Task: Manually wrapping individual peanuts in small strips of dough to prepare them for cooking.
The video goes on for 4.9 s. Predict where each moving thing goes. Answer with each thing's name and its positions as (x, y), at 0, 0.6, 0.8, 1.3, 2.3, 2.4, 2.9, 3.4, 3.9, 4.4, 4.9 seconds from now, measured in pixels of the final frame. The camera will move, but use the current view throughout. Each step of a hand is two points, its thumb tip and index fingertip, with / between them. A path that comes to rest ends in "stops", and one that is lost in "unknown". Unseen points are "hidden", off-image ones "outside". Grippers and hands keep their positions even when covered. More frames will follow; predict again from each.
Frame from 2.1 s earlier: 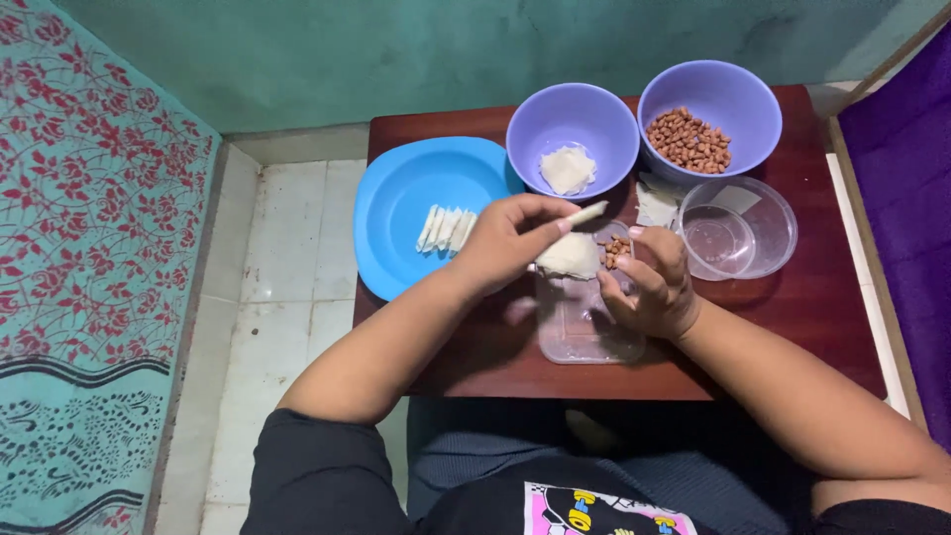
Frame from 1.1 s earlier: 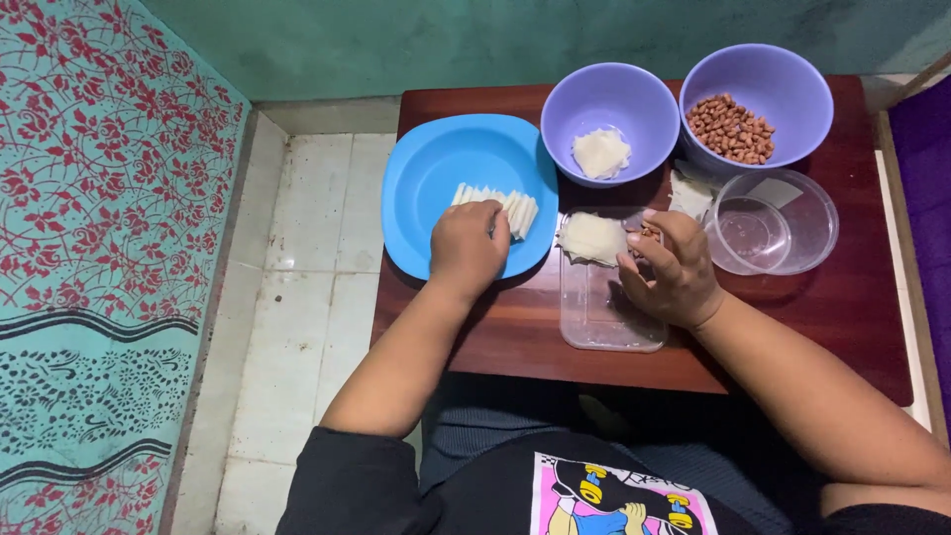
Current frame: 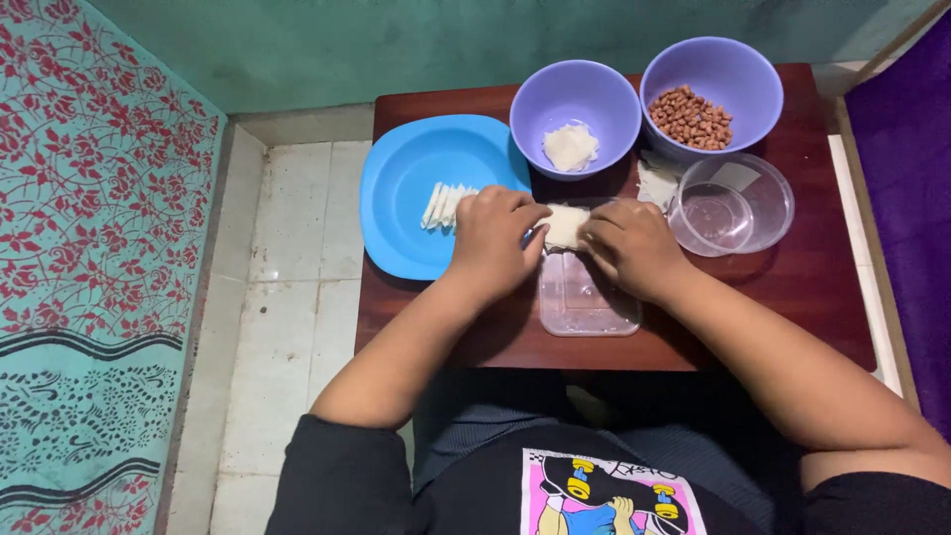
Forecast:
thin white dough wrapper: hidden (577, 232) (593, 253) (583, 249) (582, 247) (582, 249) (590, 249) (592, 249) (591, 256) stops
left hand: (543, 229)/(549, 215) (564, 234)/(554, 188) (577, 256)/(576, 242) (571, 252)/(572, 247) (576, 257)/(578, 246) (576, 256)/(577, 250) (589, 268)/(592, 259) (583, 269)/(587, 254) (588, 275)/(590, 263) stops
right hand: (583, 243)/(586, 230) (605, 228)/(596, 227) (619, 245)/(607, 247) (637, 274)/(635, 265) (631, 273)/(631, 268) (633, 267)/(629, 264) (594, 277)/(594, 272) stops

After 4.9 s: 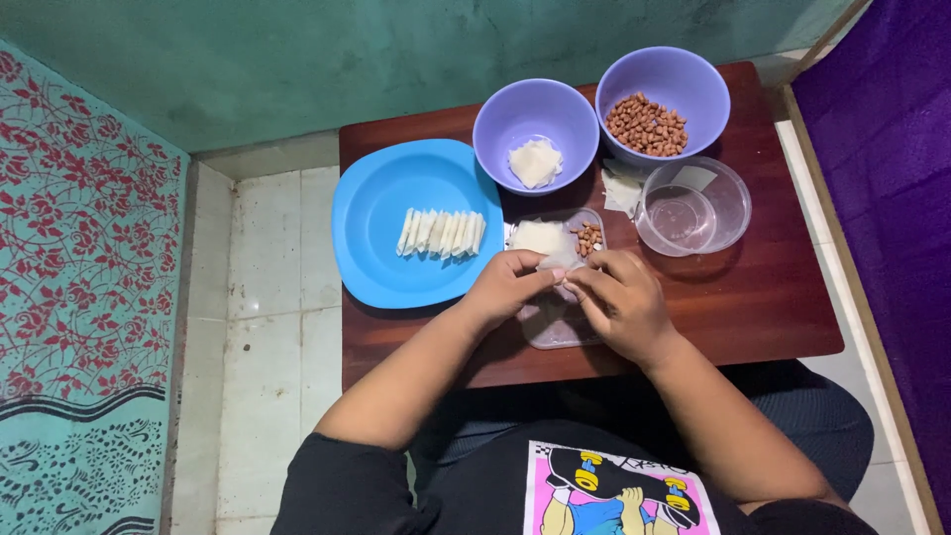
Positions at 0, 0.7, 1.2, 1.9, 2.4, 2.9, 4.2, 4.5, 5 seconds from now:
right hand: (571, 280)/(568, 277) (570, 278)/(579, 267) (578, 273)/(572, 257) (573, 272)/(574, 264) (645, 221)/(661, 204) (618, 261)/(622, 218) (561, 275)/(561, 266) (563, 271)/(565, 263) (559, 278)/(561, 260)

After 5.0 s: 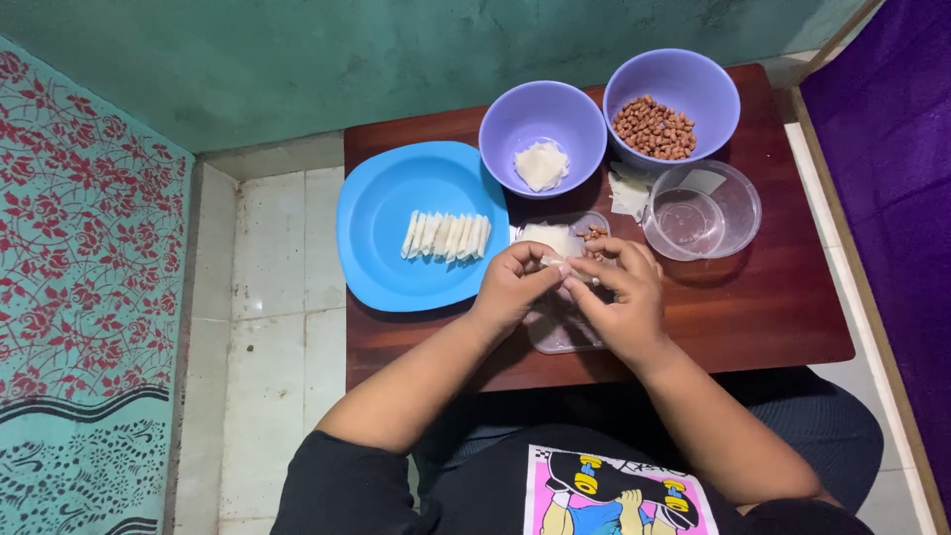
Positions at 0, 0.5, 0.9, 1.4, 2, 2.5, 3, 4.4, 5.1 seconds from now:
thin white dough wrapper: (560, 265) (559, 268) (559, 264) (550, 268) (430, 217) (455, 224) hidden hidden hidden
left hand: (564, 272)/(561, 261) (556, 280)/(557, 262) (548, 273)/(548, 258) (540, 279)/(544, 251) (432, 222)/(427, 211) (460, 232)/(457, 227) (451, 231)/(455, 224) (565, 271)/(555, 235) (541, 254)/(542, 247)
right hand: (565, 280)/(567, 261) (566, 268)/(565, 265) (562, 268)/(562, 261) (551, 272)/(552, 261) (546, 253)/(556, 222) (543, 255)/(549, 229) (554, 250)/(553, 234) (575, 238)/(582, 214) (581, 240)/(584, 226)

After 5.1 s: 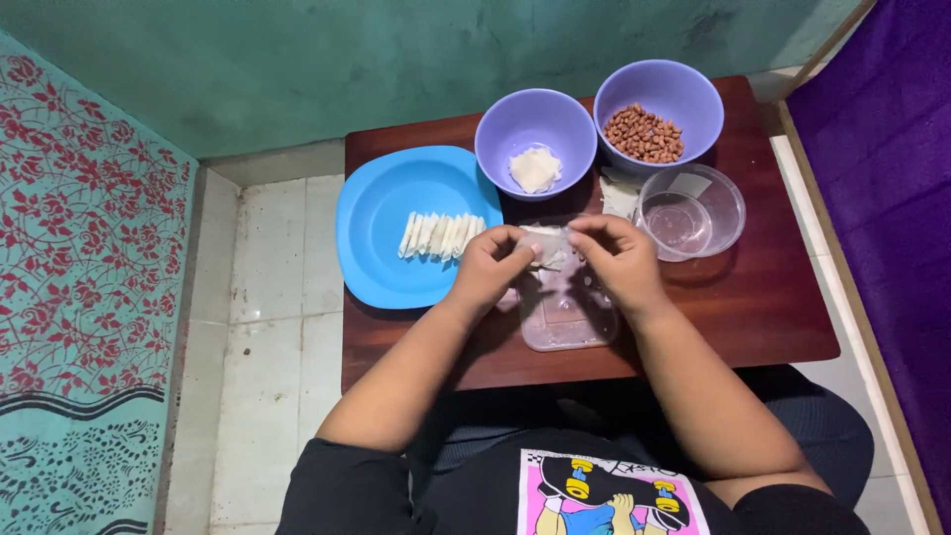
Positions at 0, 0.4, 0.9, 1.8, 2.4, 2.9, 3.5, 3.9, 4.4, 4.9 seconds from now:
thin white dough wrapper: (548, 247) (538, 246) (537, 244) (556, 258) (562, 264) (561, 246) (557, 244) (558, 254) (560, 263) (558, 267)
left hand: (533, 251)/(534, 244) (534, 245)/(530, 239) (539, 254)/(537, 237) (550, 261)/(549, 253) (560, 275)/(561, 253) (548, 259)/(552, 256) (551, 264)/(555, 251) (550, 275)/(556, 263) (558, 278)/(560, 260) (552, 269)/(555, 262)
right hand: (572, 238)/(574, 224) (594, 293)/(591, 286) (599, 273)/(598, 266) (564, 282)/(564, 270) (566, 272)/(568, 262) (564, 272)/(565, 260) (567, 272)/(559, 256) (565, 271)/(564, 268) (564, 272)/(575, 264) (558, 276)/(559, 270)

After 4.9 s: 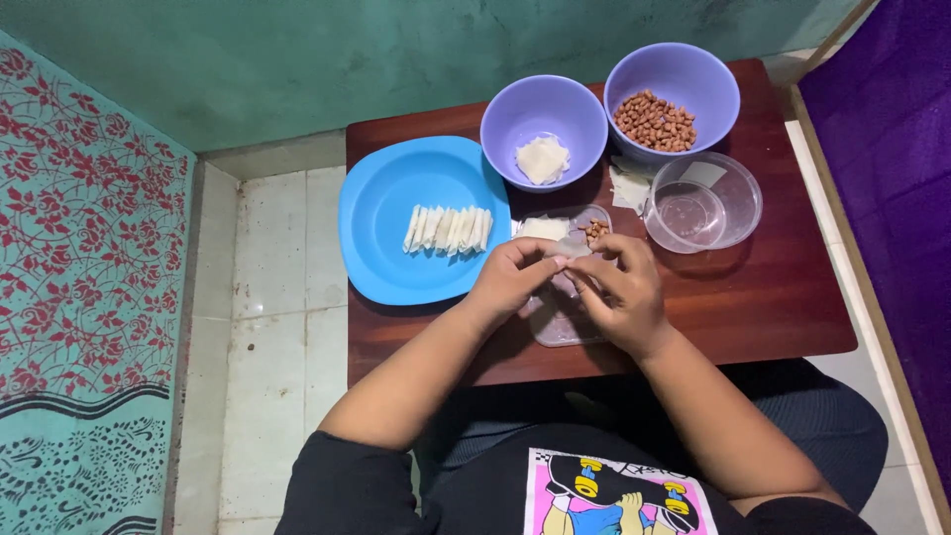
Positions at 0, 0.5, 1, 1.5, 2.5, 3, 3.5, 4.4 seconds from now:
left hand: (562, 263)/(565, 255) (569, 282)/(568, 261) (563, 270)/(566, 258) (560, 271)/(567, 259) (559, 268)/(560, 256) (559, 261)/(559, 250) stops
right hand: (568, 270)/(569, 264) (575, 266)/(583, 262) (567, 270)/(570, 263) (568, 270)/(572, 267) (572, 270)/(578, 258) (566, 270)/(566, 253) (619, 235)/(642, 204) (582, 300)/(585, 242)

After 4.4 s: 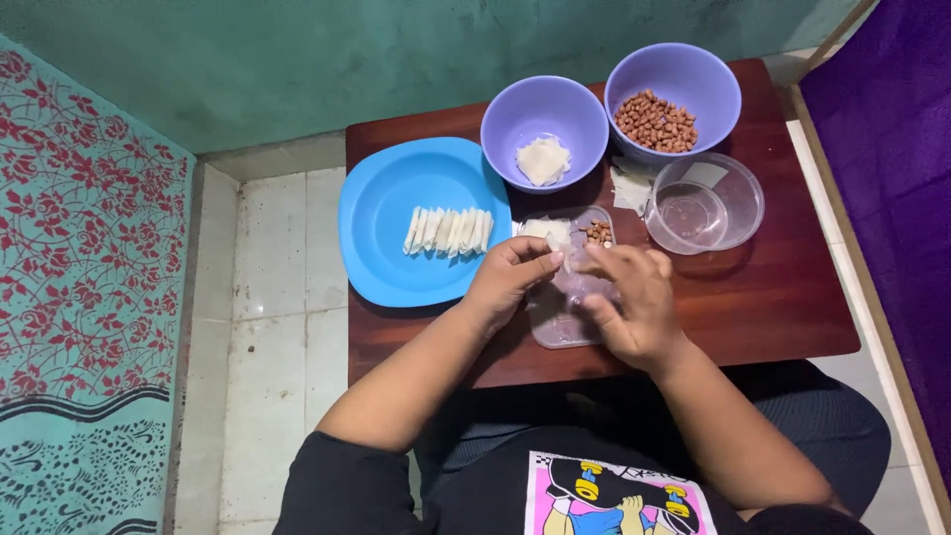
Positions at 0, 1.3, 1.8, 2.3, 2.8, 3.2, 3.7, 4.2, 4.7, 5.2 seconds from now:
thin white dough wrapper: (566, 254) (569, 254) (503, 215) (448, 218) hidden hidden hidden hidden hidden hidden
thin white dough wrapper: hidden hidden hidden (546, 237) (546, 237) (546, 237) (546, 237) (552, 247) (572, 267) (578, 256)
left hand: (559, 258)/(555, 253) (561, 263)/(565, 260) (500, 218)/(501, 218) (445, 229)/(446, 227) (453, 222)/(443, 219) (545, 262)/(541, 239) (545, 256)/(543, 250) (544, 245)/(547, 242) (572, 276)/(570, 264) (564, 263)/(565, 281)
right hand: (582, 303)/(585, 244) (573, 273)/(587, 252) (563, 275)/(579, 257) (561, 276)/(581, 255) (563, 277)/(585, 250) (568, 271)/(582, 252) (564, 275)/(573, 256) (569, 274)/(591, 229) (580, 269)/(587, 253) (597, 265)/(596, 271)

